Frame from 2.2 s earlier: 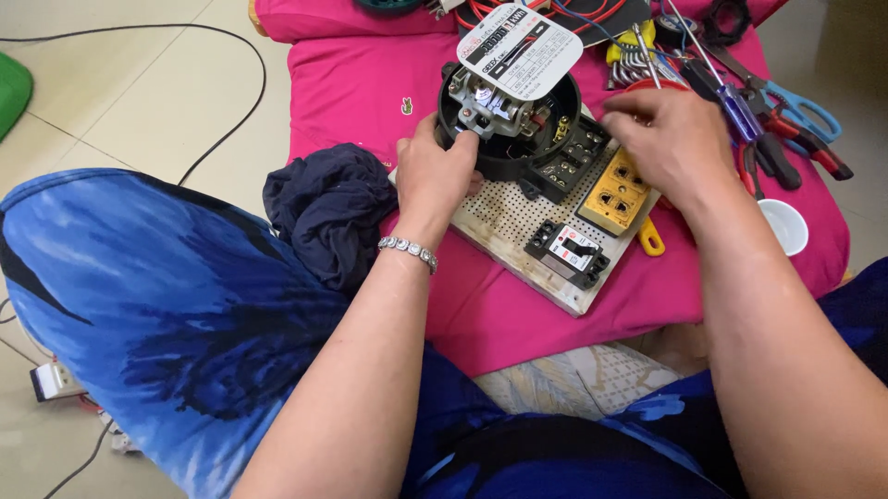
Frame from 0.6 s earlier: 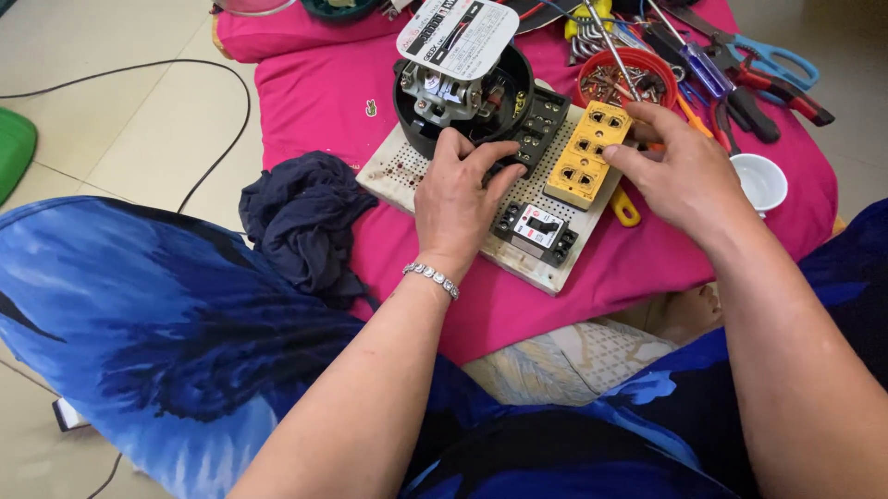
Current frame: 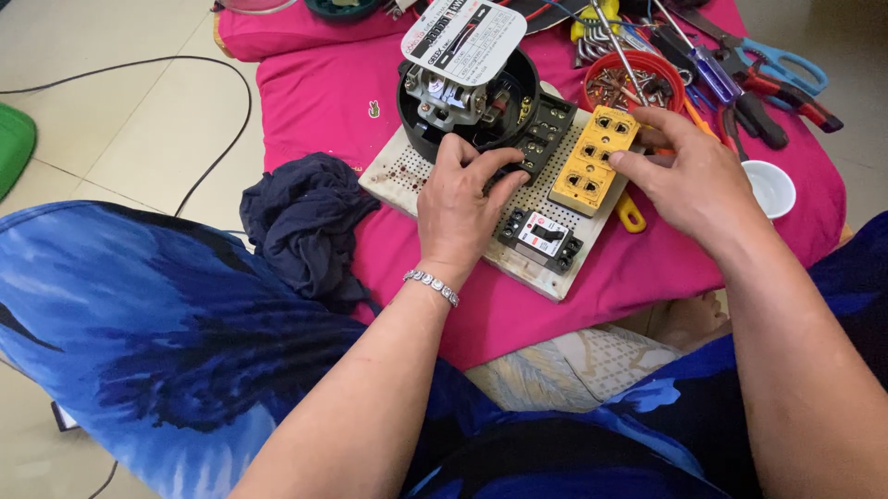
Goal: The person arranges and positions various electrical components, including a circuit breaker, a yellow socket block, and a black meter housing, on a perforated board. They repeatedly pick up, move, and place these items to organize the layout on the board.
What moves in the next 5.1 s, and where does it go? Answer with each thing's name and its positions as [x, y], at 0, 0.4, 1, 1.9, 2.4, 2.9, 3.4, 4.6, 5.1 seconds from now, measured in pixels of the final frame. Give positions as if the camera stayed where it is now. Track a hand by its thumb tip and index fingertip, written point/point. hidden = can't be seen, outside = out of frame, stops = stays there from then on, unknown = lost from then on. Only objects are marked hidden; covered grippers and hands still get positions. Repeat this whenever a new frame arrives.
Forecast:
black and white circuit breaker: [541, 240] [541, 240] [541, 240] [541, 240] [541, 240] [541, 240] [543, 242] [404, 166] [404, 166]
left hand: [521, 178]/[515, 159] [519, 182]/[514, 162] [487, 200]/[515, 171] [487, 194]/[519, 168] [489, 196]/[516, 164] [487, 202]/[515, 172] [565, 260]/[508, 192] [430, 196]/[367, 120] [420, 201]/[366, 118]

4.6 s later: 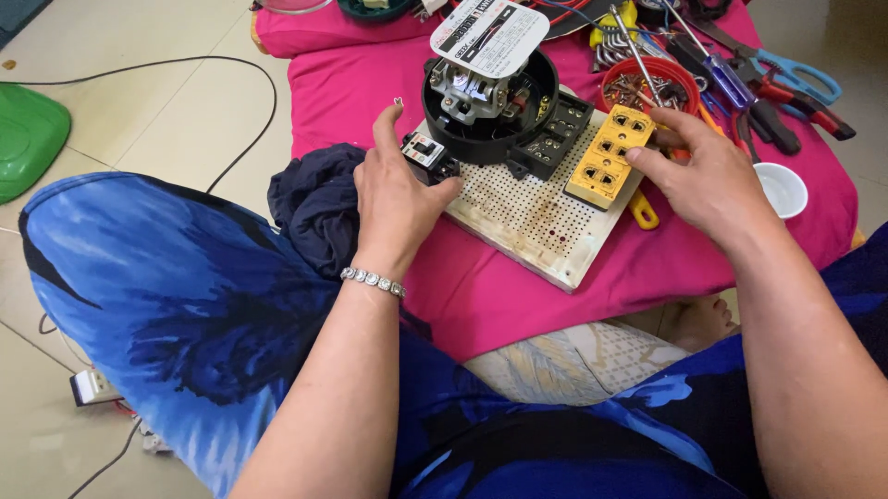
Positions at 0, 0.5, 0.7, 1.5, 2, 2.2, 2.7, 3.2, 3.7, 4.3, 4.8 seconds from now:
black and white circuit breaker: [427, 157] [427, 157] [426, 157] [549, 222] [520, 202] [485, 189] [550, 211] [508, 194] [448, 173] [424, 160] [424, 160]
left hand: [452, 183]/[397, 108] [442, 188]/[396, 107] [445, 188]/[393, 103] [578, 260]/[531, 150] [551, 228]/[495, 138] [510, 214]/[449, 130] [579, 251]/[526, 145] [532, 226]/[476, 135] [470, 206]/[409, 125] [442, 193]/[374, 119] [446, 193]/[375, 114]

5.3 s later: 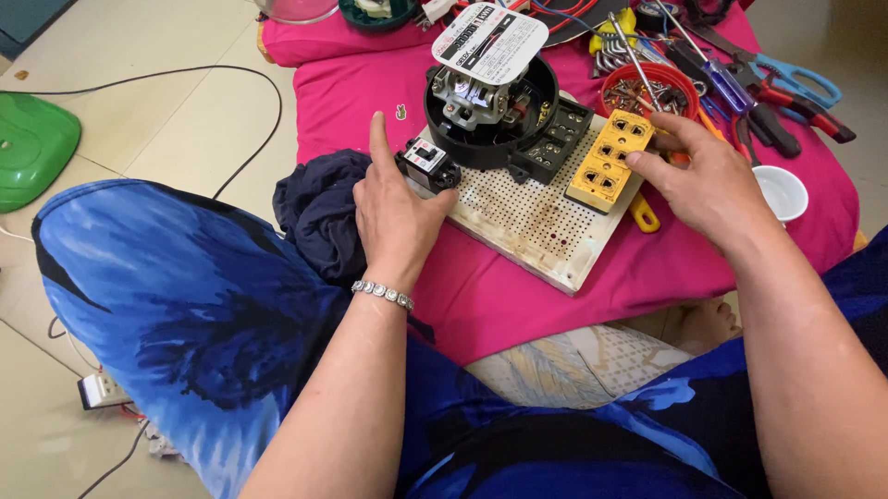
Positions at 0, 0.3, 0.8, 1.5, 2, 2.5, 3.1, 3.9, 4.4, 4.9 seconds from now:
right hand: [633, 162]/[653, 120] [635, 161]/[653, 121] [635, 161]/[654, 122] [640, 158]/[660, 122] [639, 154]/[669, 111] [622, 162]/[655, 115] [612, 168]/[640, 129] stops

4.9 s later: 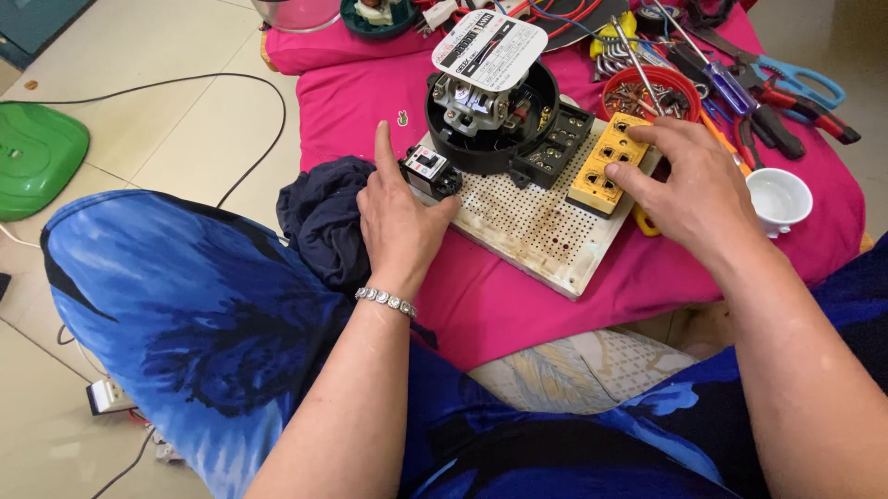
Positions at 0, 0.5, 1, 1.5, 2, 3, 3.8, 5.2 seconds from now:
yellow socket block: [609, 164] [609, 164] [613, 164] [614, 162] [612, 164] [610, 166] [610, 164] [610, 184]
left hand: [449, 202]/[379, 127] [453, 200]/[379, 127] [388, 182]/[423, 200] [399, 173]/[408, 189] [453, 198]/[382, 158] [458, 191]/[396, 166] [458, 184]/[381, 171] [406, 174]/[420, 186]
right hand: [614, 169]/[635, 135] [628, 159]/[649, 123] [642, 152]/[659, 133] [631, 160]/[647, 139] [642, 151]/[649, 133] [621, 157]/[628, 142] [622, 156]/[630, 140] [567, 105]/[578, 137]

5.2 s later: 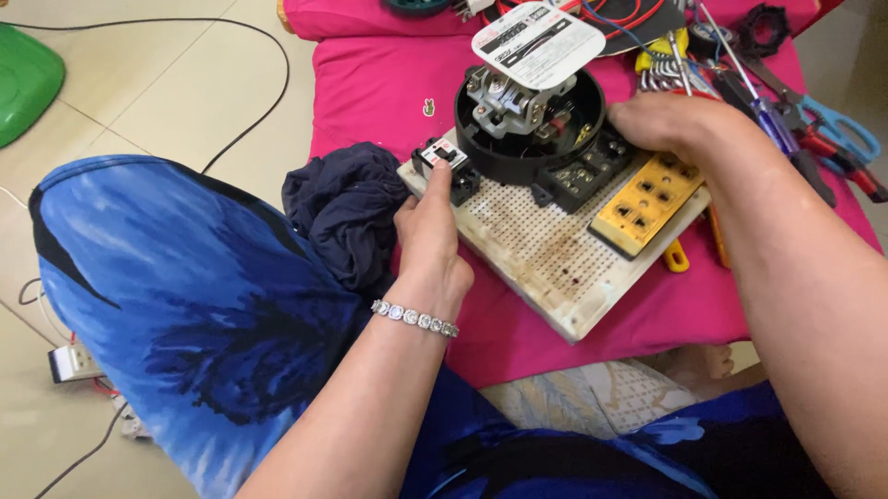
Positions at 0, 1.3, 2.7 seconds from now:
black and white circuit breaker: [445, 165] [512, 50] [514, 46]
yellow socket block: [647, 204] [627, 221] [609, 228]
black electric meter with white faceplate: [534, 111] [634, 76] [640, 78]
white perforated board: [538, 219] [554, 168] [548, 167]
left hand: [438, 169]/[447, 181] [497, 64]/[505, 46] [501, 62]/[483, 29]
right hand: [617, 115]/[619, 149] [707, 110]/[672, 123] [698, 125]/[657, 140]

